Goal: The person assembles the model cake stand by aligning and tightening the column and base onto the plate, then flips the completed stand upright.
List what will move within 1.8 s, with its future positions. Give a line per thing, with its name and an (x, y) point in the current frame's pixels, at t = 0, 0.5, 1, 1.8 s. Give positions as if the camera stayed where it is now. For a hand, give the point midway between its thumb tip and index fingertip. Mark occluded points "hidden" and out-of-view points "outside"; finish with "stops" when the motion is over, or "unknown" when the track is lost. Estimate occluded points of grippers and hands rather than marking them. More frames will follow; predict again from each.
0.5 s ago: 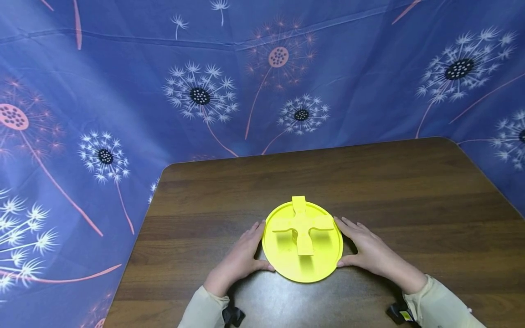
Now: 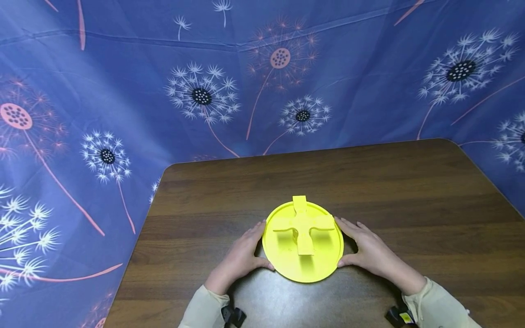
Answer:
yellow model cake stand: (303, 240) (306, 237) (307, 233) (301, 216)
left hand: (276, 246) (276, 244) (272, 242) (261, 231)
right hand: (342, 243) (351, 239) (355, 239) (358, 228)

